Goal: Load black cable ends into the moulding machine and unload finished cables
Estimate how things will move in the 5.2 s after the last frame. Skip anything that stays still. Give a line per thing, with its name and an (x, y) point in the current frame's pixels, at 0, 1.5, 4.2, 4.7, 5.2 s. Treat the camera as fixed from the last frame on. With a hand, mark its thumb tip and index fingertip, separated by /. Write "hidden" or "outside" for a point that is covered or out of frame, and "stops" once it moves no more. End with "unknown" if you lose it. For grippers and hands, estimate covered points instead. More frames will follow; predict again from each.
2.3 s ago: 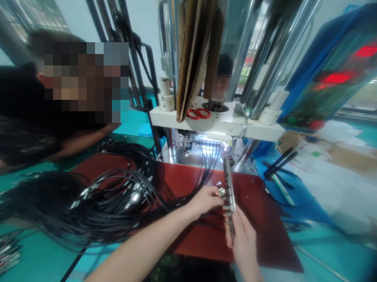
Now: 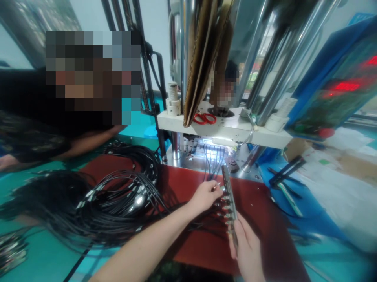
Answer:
long metal jig bar: (230, 202) (233, 209) hidden hidden hidden
bunch of black cables: (211, 172) (211, 172) (208, 168) (210, 165) (224, 178)
left hand: (223, 189)/(217, 194) (229, 194)/(219, 193) (217, 164)/(216, 162) (219, 160)/(223, 160) (227, 165)/(229, 168)
right hand: (236, 219)/(231, 211) (242, 228)/(238, 216) unknown

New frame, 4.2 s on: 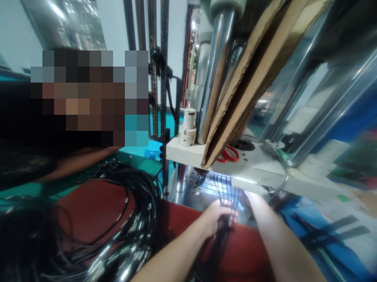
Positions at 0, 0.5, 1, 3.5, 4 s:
long metal jig bar: hidden hidden (231, 196) (167, 191) (163, 192)
bunch of black cables: (224, 219) (230, 220) (253, 249) (190, 233) (186, 228)
left hand: (234, 211)/(231, 204) (239, 209)/(243, 207) (250, 218)/(255, 225) (197, 210)/(199, 209) (192, 206)/(197, 219)

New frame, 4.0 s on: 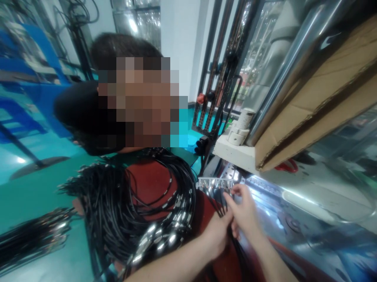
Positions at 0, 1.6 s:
left hand: (232, 205)/(234, 220) (232, 207)/(236, 205)
right hand: (227, 193)/(232, 190) (221, 197)/(217, 193)

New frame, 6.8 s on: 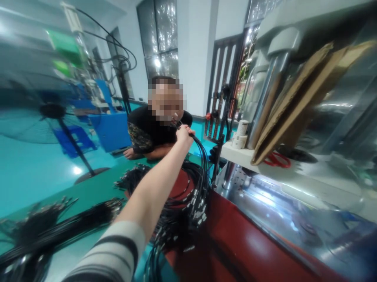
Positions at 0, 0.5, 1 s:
bunch of black cables: (199, 146) (197, 171) hidden
left hand: (183, 122)/(187, 122) (189, 149)/(189, 149) outside/(233, 258)

